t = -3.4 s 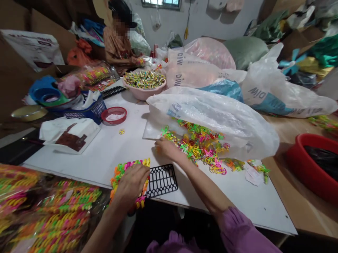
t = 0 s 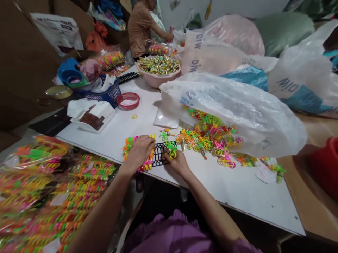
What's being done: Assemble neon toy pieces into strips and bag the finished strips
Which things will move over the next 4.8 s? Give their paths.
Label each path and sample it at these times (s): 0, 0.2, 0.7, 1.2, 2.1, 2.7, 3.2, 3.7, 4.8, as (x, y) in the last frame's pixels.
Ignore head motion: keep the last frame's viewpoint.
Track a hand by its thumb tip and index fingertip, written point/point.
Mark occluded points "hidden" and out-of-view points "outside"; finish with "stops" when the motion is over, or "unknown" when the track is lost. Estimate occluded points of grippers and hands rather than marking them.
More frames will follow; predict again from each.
black plastic rack with rows of neon toys: (149, 153) (150, 154) (152, 150) (150, 155) (145, 156) (149, 154) (151, 158) (151, 159) (149, 160)
green and yellow toy bicycle: (172, 150) (165, 155) (160, 159) (157, 157) hidden hidden hidden hidden hidden
green toy bicycle: (165, 134) (165, 134) (165, 134) (165, 134) (156, 143) (157, 139) (160, 142) (160, 143) (158, 145)
orange and yellow toy bicycle: hidden hidden hidden hidden (180, 135) (180, 135) (181, 135) (168, 156) (167, 166)
left hand: (155, 143)/(155, 143) (154, 143)/(155, 144) (157, 160)/(157, 154) (157, 167)/(161, 163) (154, 145)/(158, 144) (158, 147)/(160, 146) (160, 149)/(160, 149) (159, 149)/(160, 149) (170, 163)/(168, 162)
right hand: (163, 153)/(163, 152) (160, 158)/(159, 158) (161, 164)/(158, 161) (166, 150)/(165, 151) (158, 149)/(157, 149) (160, 152)/(157, 149) (183, 142)/(185, 142) (168, 160)/(166, 159) (160, 178)/(165, 176)

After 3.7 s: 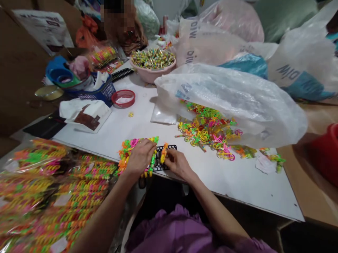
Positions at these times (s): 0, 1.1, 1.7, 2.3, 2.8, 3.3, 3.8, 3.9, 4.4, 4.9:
orange and yellow toy bicycle: (164, 153) (161, 163) (157, 164) (154, 157) (156, 157) hidden hidden hidden hidden hidden
orange toy bicycle with yellow wheels: hidden hidden hidden (182, 129) (177, 134) (187, 123) (197, 117) (196, 113) (193, 126) (166, 145)
left hand: (155, 147)/(156, 147) (166, 160)/(164, 159) (156, 170)/(159, 164) (154, 170)/(159, 166) (152, 169)/(158, 166) (154, 152)/(155, 146) (156, 146)/(157, 147) (156, 146)/(157, 147) (155, 146)/(160, 146) (157, 145)/(160, 144)
right hand: (165, 157)/(164, 156) (157, 176)/(162, 173) (161, 169)/(157, 165) (173, 147)/(168, 145) (183, 145)/(180, 144) (195, 125)/(195, 117) (193, 121)/(195, 121) (191, 121)/(193, 120) (185, 128)/(186, 127) (165, 150)/(162, 147)

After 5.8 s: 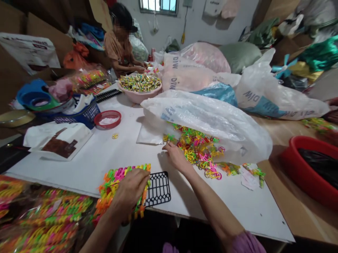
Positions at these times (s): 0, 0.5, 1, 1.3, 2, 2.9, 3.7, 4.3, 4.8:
black plastic rack with rows of neon toys: (134, 190) (137, 186) (133, 185) (136, 187) (135, 182) (135, 185) (133, 186) (132, 187) (133, 182)
green and yellow toy bicycle: (169, 140) (165, 161) (164, 160) (166, 160) (161, 182) (150, 185) hidden hidden hidden
yellow toy bicycle with green trim: hidden hidden hidden hidden hidden (186, 163) (151, 171) (158, 174) (159, 164)
left hand: (149, 178)/(151, 177) (149, 172)/(150, 171) (149, 172)/(152, 171) (151, 173)/(152, 169) (147, 166)/(148, 165) (148, 198)/(152, 193) (153, 178)/(149, 160) (167, 179)/(162, 176) (148, 169)/(152, 166)
right hand: (167, 154)/(163, 152) (171, 169)/(166, 166) (150, 174)/(149, 173) (159, 170)/(157, 165) (155, 189)/(155, 186) (184, 176)/(183, 173) (155, 185)/(159, 182) (159, 187)/(167, 190) (153, 170)/(153, 168)

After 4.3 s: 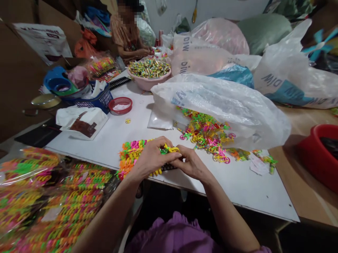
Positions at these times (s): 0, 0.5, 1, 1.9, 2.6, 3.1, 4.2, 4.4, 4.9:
black plastic rack with rows of neon toys: (147, 157) (146, 157) (144, 156) (146, 166) (142, 159) (141, 159) (144, 163) (146, 162) (148, 161)
yellow toy bicycle with green trim: (169, 149) (168, 145) (160, 140) (160, 148) (156, 143) (157, 142) (162, 145) stops
pink and green toy bicycle: hidden (185, 134) (185, 134) (177, 147) (163, 161) (159, 157) (169, 159) (171, 160) (169, 166)
left hand: (178, 153)/(173, 151) (159, 147)/(162, 145) (164, 147)/(165, 147) (162, 154)/(163, 155) (159, 166)/(160, 159) (161, 168)/(165, 162) (169, 173)/(170, 168) (171, 175)/(173, 168) (165, 171)/(170, 164)
right hand: (170, 160)/(177, 163) (163, 150)/(163, 148) (163, 151)/(161, 149) (183, 148)/(184, 147) (162, 167)/(163, 165) (162, 167)/(161, 167) (167, 174)/(167, 171) (168, 174)/(169, 171) (169, 171)/(170, 170)

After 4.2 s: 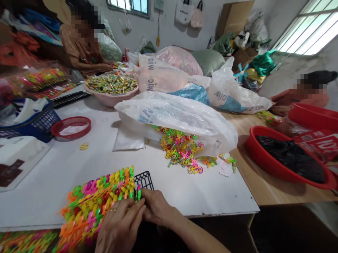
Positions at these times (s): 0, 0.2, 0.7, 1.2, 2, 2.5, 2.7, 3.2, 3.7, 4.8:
black plastic rack with rows of neon toys: (106, 205) (108, 203) (110, 203) (111, 202) (111, 197) (111, 197) (109, 197) (108, 196) (116, 194) (112, 193)
yellow toy bicycle with green trim: (132, 172) (132, 172) (131, 173) (131, 174) (130, 170) (131, 170) (130, 171) (133, 171) (134, 168) (134, 165)
pink and green toy bicycle: (138, 192) (141, 192) (139, 202) (141, 199) (151, 163) (151, 163) (151, 163) (151, 163) hidden (142, 182)
left hand: (140, 211)/(142, 200) (143, 211)/(146, 200) (134, 209)/(140, 197) (133, 208)/(140, 193) (130, 205)/(137, 191) (130, 204)/(137, 192) (129, 205)/(136, 192) (127, 206)/(134, 193) (137, 200)/(141, 189) (142, 202)/(145, 191)
right hand: (140, 208)/(140, 204) (142, 207)/(143, 203) (142, 203)/(143, 202) (141, 202)/(141, 200) (140, 196)/(138, 194) (138, 202)/(135, 200) (134, 200)/(135, 199) (136, 189)/(137, 189) unknown

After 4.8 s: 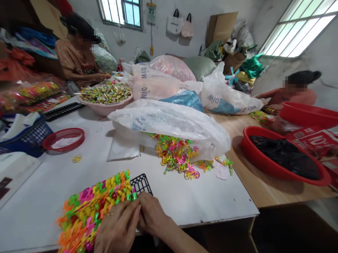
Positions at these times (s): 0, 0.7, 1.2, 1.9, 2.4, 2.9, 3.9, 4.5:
black plastic rack with rows of neon toys: (105, 207) (107, 211) (105, 215) (105, 214) (104, 211) (105, 211) (98, 222) (91, 224)
yellow toy bicycle with green trim: (127, 175) (130, 180) (127, 184) hidden hidden hidden hidden hidden
pink and green toy bicycle: (134, 193) (125, 213) (115, 223) hidden hidden hidden hidden hidden
pink and yellow toy bicycle: hidden (172, 150) (158, 177) (153, 182) (135, 183) (133, 176) (126, 182) (122, 184)
left hand: (136, 215)/(139, 203) (125, 227)/(133, 214) (123, 228)/(133, 215) (129, 186)/(131, 184) (132, 188)/(135, 178) (135, 185)/(136, 182) (126, 194)/(128, 192) (121, 196)/(122, 194)
right hand: (138, 213)/(135, 209) (177, 147)/(173, 147) (154, 172)/(151, 169) (158, 186)/(159, 183) (135, 189)/(133, 187) (135, 191)/(131, 186) (162, 191)/(161, 191) (160, 163)/(161, 162)

